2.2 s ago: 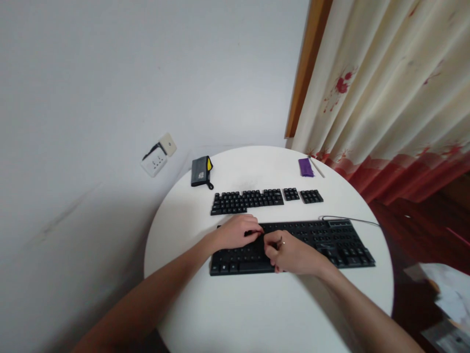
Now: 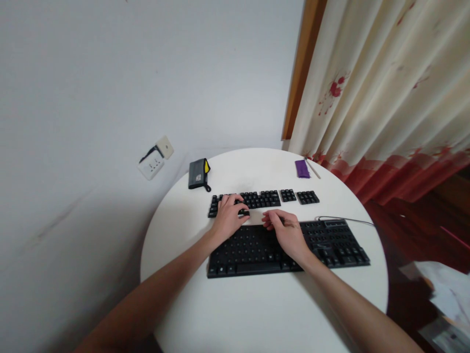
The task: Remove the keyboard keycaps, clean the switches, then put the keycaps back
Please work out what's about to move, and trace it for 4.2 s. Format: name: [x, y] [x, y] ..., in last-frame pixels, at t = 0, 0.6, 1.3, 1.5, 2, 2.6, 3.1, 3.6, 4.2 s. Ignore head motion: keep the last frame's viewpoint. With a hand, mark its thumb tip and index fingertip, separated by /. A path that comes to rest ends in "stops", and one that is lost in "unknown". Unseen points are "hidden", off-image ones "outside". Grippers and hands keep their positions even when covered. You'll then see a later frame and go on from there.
wire keycap puller: [282, 222] [282, 221] [284, 238] [281, 250] [270, 251] [281, 239] [272, 225] [278, 227] [284, 225]
small black keycap: hidden hidden [271, 257] [271, 257] [269, 258] [270, 239] [257, 224] [263, 226] [253, 210]
left hand: [248, 216]/[248, 211] [247, 213]/[247, 201] [254, 216]/[258, 216] [262, 230]/[266, 231] [262, 233]/[267, 235] [265, 234]/[270, 229] [262, 228]/[262, 223] [266, 230]/[268, 225] [256, 213]/[256, 210]
right hand: [269, 210]/[263, 217] [271, 208]/[264, 216] [280, 221]/[281, 238] [277, 232]/[279, 248] [268, 244]/[267, 251] [280, 223]/[280, 238] [269, 215]/[261, 224] [275, 215]/[267, 226] [282, 210]/[272, 221]

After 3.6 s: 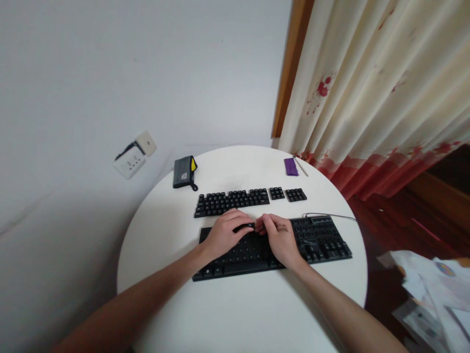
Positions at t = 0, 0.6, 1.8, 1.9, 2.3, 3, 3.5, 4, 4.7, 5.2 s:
wire keycap puller: [266, 227] [273, 224] [276, 224] [276, 223] [287, 220] [273, 251] [275, 251] [273, 236] [266, 218] [269, 219]
small black keycap: [251, 226] [241, 210] stops
small black keycap: hidden hidden hidden hidden [264, 257] [264, 257] [268, 259] [262, 238] [252, 219] [254, 219]
left hand: [254, 230]/[256, 225] [245, 212]/[245, 210] [241, 212]/[242, 193] [241, 212]/[242, 193] [250, 219]/[256, 216] [256, 238]/[259, 240] [256, 238]/[259, 240] [259, 239]/[264, 230] [253, 223]/[256, 217] [254, 222]/[258, 218]
right hand: [263, 214]/[256, 225] [270, 209]/[260, 221] [274, 208]/[263, 218] [275, 207]/[264, 217] [288, 205]/[275, 222] [260, 241]/[265, 260] [266, 236]/[269, 255] [270, 221]/[268, 238] [259, 210]/[252, 214] [261, 210]/[256, 217]

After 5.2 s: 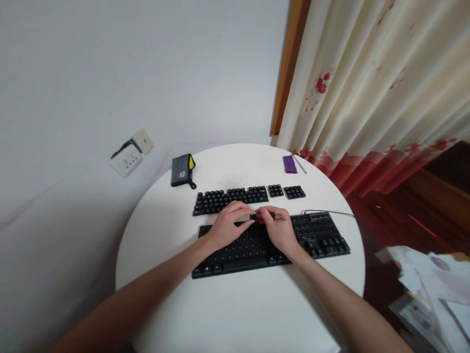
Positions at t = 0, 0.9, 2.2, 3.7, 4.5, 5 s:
wire keycap puller: [267, 216] [286, 207] [283, 240] [269, 222] [272, 218] [274, 218]
small black keycap: [253, 217] [243, 208] stops
small black keycap: hidden [272, 251] [272, 251] [262, 222] [258, 220] [259, 219]
left hand: [253, 220]/[257, 215] [246, 211]/[247, 203] [261, 229]/[266, 230] [265, 227]/[265, 217] [262, 224]/[263, 219] [263, 223]/[265, 219]
right hand: [260, 207]/[255, 214] [280, 193]/[270, 200] [278, 218]/[277, 241] [270, 211]/[269, 223] [266, 207]/[261, 216] [270, 206]/[265, 217]

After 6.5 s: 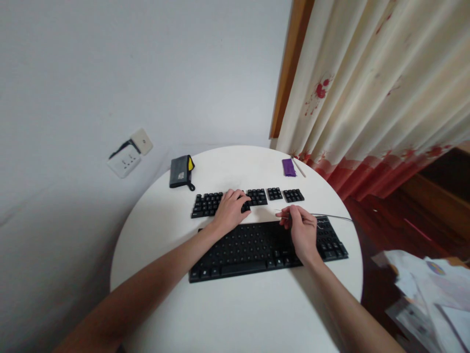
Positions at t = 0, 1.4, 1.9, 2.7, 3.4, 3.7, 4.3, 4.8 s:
wire keycap puller: [293, 218] [286, 247] [280, 233] [278, 217] [264, 216] [263, 210] [256, 211] [255, 206]
small black keycap: [277, 253] [279, 255] [269, 234] [261, 220] [255, 212] [256, 209] [250, 210] [248, 208]
left hand: [249, 212]/[251, 201] [265, 240]/[267, 243] [271, 243]/[273, 230] [263, 224]/[265, 218] [255, 216]/[257, 211] [244, 207]/[248, 195] [238, 203]/[244, 196] [237, 202]/[242, 195]
right hand: [291, 203]/[283, 212] [277, 235]/[279, 251] [278, 220]/[275, 234] [275, 204]/[268, 216] [263, 217]/[255, 210] [259, 211]/[258, 210] stops

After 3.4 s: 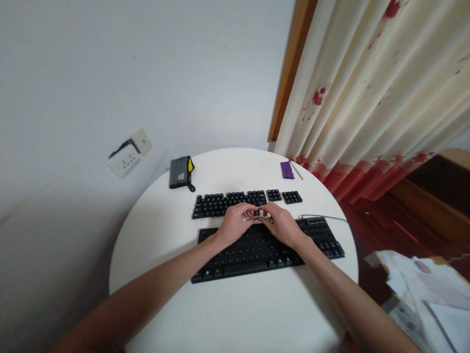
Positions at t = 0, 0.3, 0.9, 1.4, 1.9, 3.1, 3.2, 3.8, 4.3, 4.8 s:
wire keycap puller: [265, 217] [263, 211] [256, 213] [255, 207] [254, 206] [293, 253] [293, 253] [300, 247] [268, 210] [269, 208]
wide black keycap: [283, 254] [283, 254] [283, 254] [283, 254] [283, 254] [286, 254] [287, 254] [293, 244] [262, 211] [259, 209]
left hand: [256, 217]/[258, 212] [245, 208]/[249, 196] [240, 204]/[246, 197] [239, 203]/[244, 196] [239, 203]/[244, 196] [241, 204]/[246, 202] stops
right hand: [264, 218]/[256, 211] [259, 212]/[258, 211] [257, 215]/[261, 215] [258, 213]/[260, 213] [257, 211]/[258, 212] [297, 252]/[288, 250] [296, 251]/[288, 250] [301, 246]/[294, 242] [267, 211]/[266, 210] [265, 211]/[268, 207]

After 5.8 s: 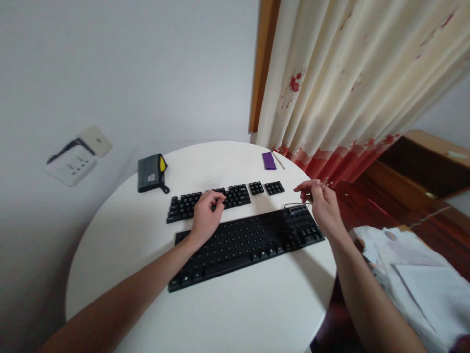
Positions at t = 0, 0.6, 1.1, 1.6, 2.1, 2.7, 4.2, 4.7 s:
wire keycap puller: [313, 193] [303, 228] [302, 230] [275, 217] [250, 208] [249, 212] [267, 196] [291, 191]
small black keycap: [291, 237] [291, 237] [295, 238] [266, 220] [238, 211] [241, 217] [261, 199] [261, 198]
left hand: [220, 202]/[226, 200] [221, 201]/[224, 196] [222, 201]/[226, 198] [244, 217]/[247, 207] [238, 212]/[240, 211] [243, 220]/[245, 215] [225, 203]/[232, 208] [225, 202]/[232, 209]
right hand: [315, 179]/[298, 189] [303, 215]/[300, 226] [296, 221]/[295, 232] [276, 205]/[275, 217] [244, 202]/[239, 212] [248, 205]/[244, 213] [263, 200]/[262, 199] [284, 182]/[276, 186]

